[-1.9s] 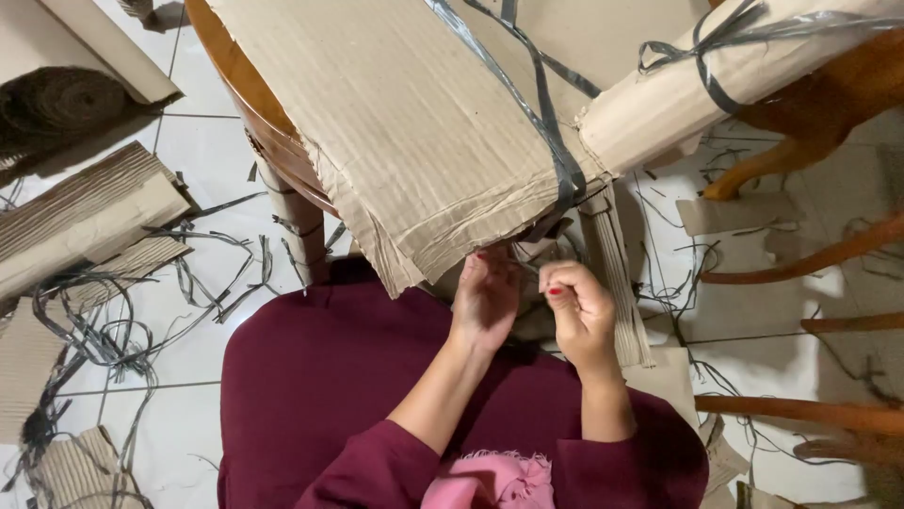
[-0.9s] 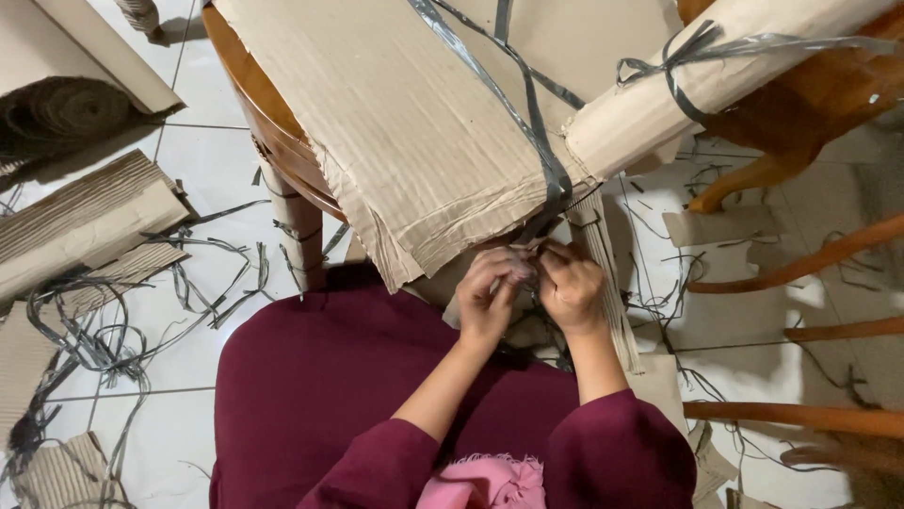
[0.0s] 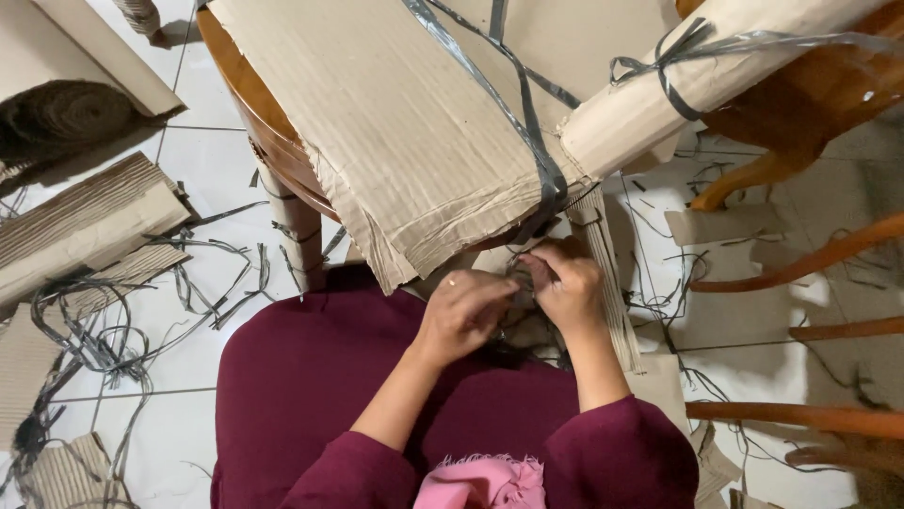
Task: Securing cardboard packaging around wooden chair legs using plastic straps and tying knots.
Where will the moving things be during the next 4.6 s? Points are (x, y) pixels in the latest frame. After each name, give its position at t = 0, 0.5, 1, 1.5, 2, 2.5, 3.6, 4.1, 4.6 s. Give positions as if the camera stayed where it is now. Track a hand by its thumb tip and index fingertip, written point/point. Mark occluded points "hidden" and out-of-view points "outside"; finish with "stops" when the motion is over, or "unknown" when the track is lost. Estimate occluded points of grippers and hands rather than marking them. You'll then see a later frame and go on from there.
dark gray plastic strap: (518, 263) (507, 264) (504, 259) (523, 252) (537, 281) (521, 258) (525, 258) (517, 262) (515, 256)
left hand: (504, 297)/(514, 285) (488, 301)/(477, 300) (511, 258)/(499, 252) (523, 259)/(514, 260) (529, 275)/(534, 259) (523, 262)/(521, 268) (517, 279)/(494, 251) (502, 264)/(476, 260) (483, 261)/(472, 280)
right hand: (522, 256)/(531, 259) (514, 251)/(528, 257) (513, 247)/(524, 255) (530, 246)/(531, 256) (529, 282)/(534, 285) (541, 267)/(542, 262) (535, 253)/(531, 255) (526, 262)/(529, 257) (546, 254)/(545, 252)

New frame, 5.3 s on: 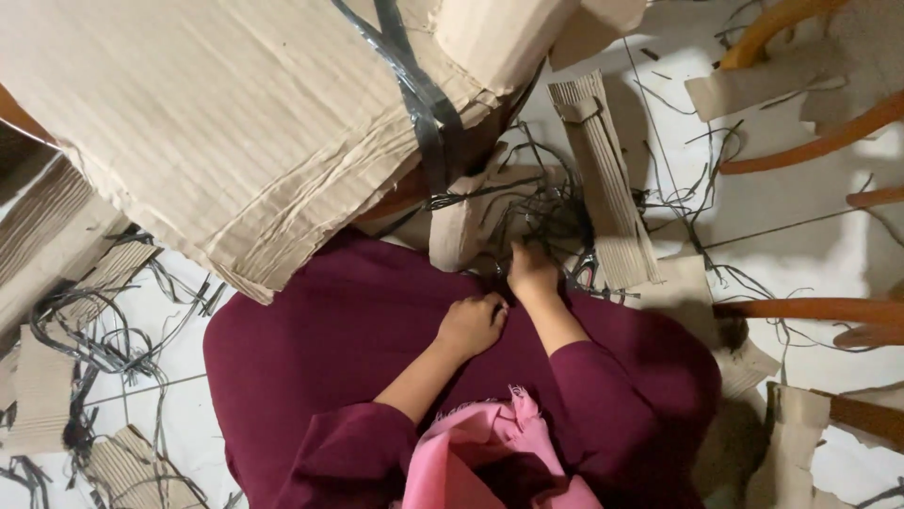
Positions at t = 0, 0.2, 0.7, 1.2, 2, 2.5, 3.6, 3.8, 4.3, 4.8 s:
dark gray plastic strap: hidden (526, 233) (533, 263) (537, 282) (521, 263) (508, 259) (505, 264) (517, 256) (456, 211) (449, 223)
left hand: (502, 313)/(500, 308) (499, 309)/(499, 303) (512, 286)/(503, 270) (521, 306)/(515, 319) (505, 303)/(488, 264) (446, 291)/(445, 268) (455, 248)/(476, 251) (437, 250)/(445, 237) (411, 211)/(416, 220) (419, 244)/(423, 235)
right hand: (514, 264)/(516, 246) (516, 261)/(515, 253) (559, 229)/(560, 224) (559, 278)/(551, 271) (543, 228)/(542, 218) (564, 212)/(567, 205) (549, 225)/(550, 216) (585, 208)/(588, 202) (512, 177)/(516, 190) (503, 189)/(502, 202)

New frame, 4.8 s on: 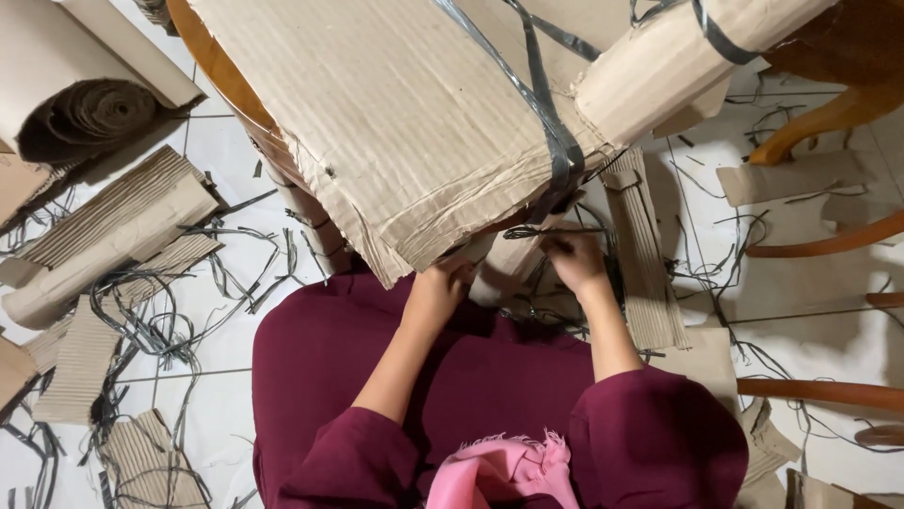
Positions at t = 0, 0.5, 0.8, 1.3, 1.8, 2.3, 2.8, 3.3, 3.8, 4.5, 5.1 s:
dark gray plastic strap: (494, 260) (522, 283) (520, 291) (514, 287) (512, 276) (500, 283) (500, 290) (499, 280) (500, 275) (509, 284) (497, 277)
left hand: (467, 274)/(471, 267) (505, 297)/(514, 295) (510, 286)/(526, 285) (506, 290)/(513, 276) (499, 275)/(497, 258) (494, 289)/(500, 295) (468, 267)/(483, 274) (456, 269)/(458, 274) (501, 273)/(499, 273) (503, 285)/(506, 280) (501, 284)/(497, 286)
right hand: (545, 237)/(542, 248) (534, 293)/(535, 286) (521, 309)/(518, 300) (518, 292)/(517, 292) (525, 294)/(513, 294) (513, 296)/(506, 293) (511, 298)/(512, 310) (514, 285)/(517, 283) (512, 282)/(518, 286) (495, 288)/(506, 279) (510, 283)/(496, 289)

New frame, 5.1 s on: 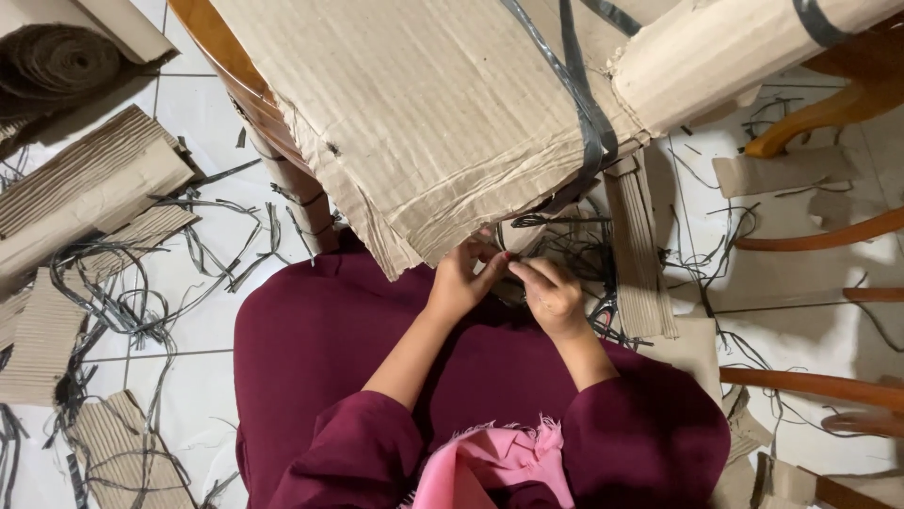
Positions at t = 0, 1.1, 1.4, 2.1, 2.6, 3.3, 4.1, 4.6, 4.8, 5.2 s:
dark gray plastic strap: hidden hidden hidden hidden hidden (583, 289) (573, 295) (561, 304) (551, 305) (572, 292)
left hand: (507, 258)/(501, 260) (500, 270)/(482, 253) (497, 275)/(496, 270) (512, 319)/(505, 304) (518, 335)/(517, 330) (554, 336)/(564, 331) (575, 297)/(568, 300) (556, 316)/(553, 331) (559, 316)/(536, 314) (575, 283)/(558, 281)
right hand: (519, 258)/(504, 264) (506, 270)/(506, 269) (515, 266)/(503, 268) (575, 293)/(568, 271) (523, 295)/(529, 293) (574, 299)/(586, 302) (559, 336)/(556, 328) (577, 310)/(576, 303) (550, 309)/(552, 292) (572, 319)/(572, 292)

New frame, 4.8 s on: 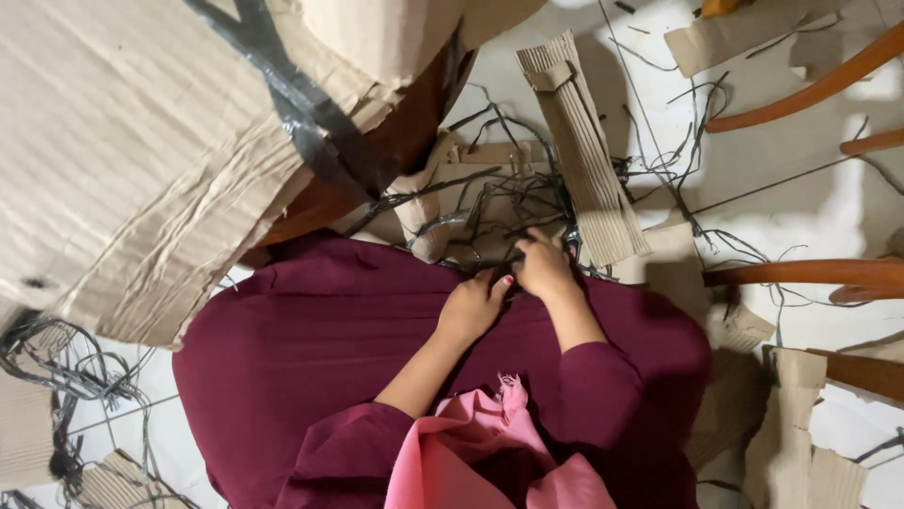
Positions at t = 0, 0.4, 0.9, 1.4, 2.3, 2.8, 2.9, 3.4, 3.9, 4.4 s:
dark gray plastic strap: (508, 264) (514, 251) (511, 244) (508, 281) (445, 266) (448, 269) (451, 264) (441, 274) (429, 289) (426, 280)
left hand: (507, 279)/(491, 279) (507, 244)/(499, 242) (531, 254)/(526, 258) (479, 296)/(470, 273) (398, 239)/(405, 235) (405, 277)/(406, 273) (421, 285)/(416, 282) (413, 273)/(432, 268) (422, 280)/(428, 273) (418, 278)/(427, 274)
right hand: (514, 268)/(515, 248) (521, 279)/(517, 249) (525, 232)/(530, 224) (535, 215)/(522, 209) (478, 206)/(470, 203) (496, 247)/(495, 234) (505, 261)/(502, 247) (447, 302)/(445, 298) (428, 312)/(425, 307) (439, 278)/(427, 272)

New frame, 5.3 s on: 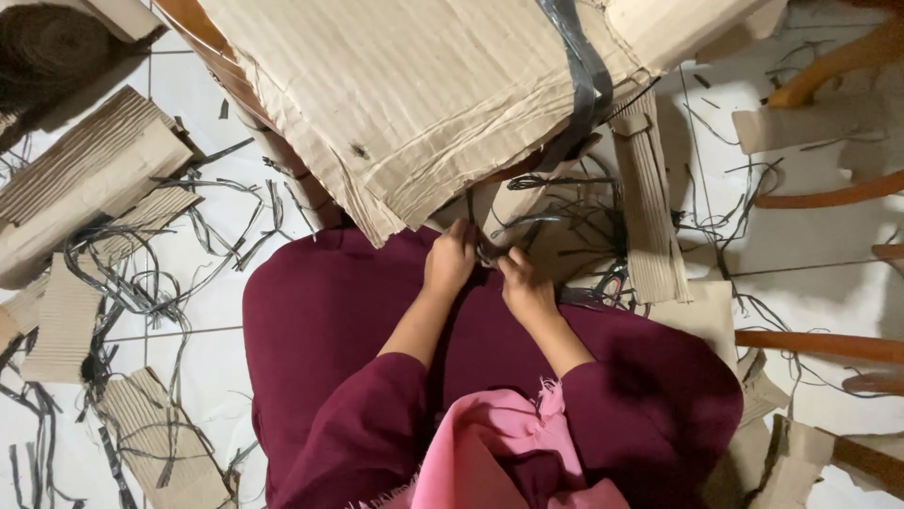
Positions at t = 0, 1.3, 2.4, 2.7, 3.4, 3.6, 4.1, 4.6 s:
dark gray plastic strap: (484, 252) (490, 263) (488, 263) (506, 259) (505, 268) (510, 271) (518, 269) (518, 275)
left hand: (471, 235)/(468, 227) (456, 243)/(448, 248) (498, 259)/(501, 258) (504, 257)/(507, 257) (484, 255)/(491, 250) (506, 254)/(507, 257) (511, 256)/(503, 261) (503, 265)/(506, 259)
right hand: (511, 275)/(501, 268) (513, 285)/(507, 284) (525, 267)/(520, 265) (531, 288)/(533, 272) (516, 290)/(512, 286) (516, 291)/(514, 286) (538, 266)/(536, 264) (541, 260)/(541, 260)

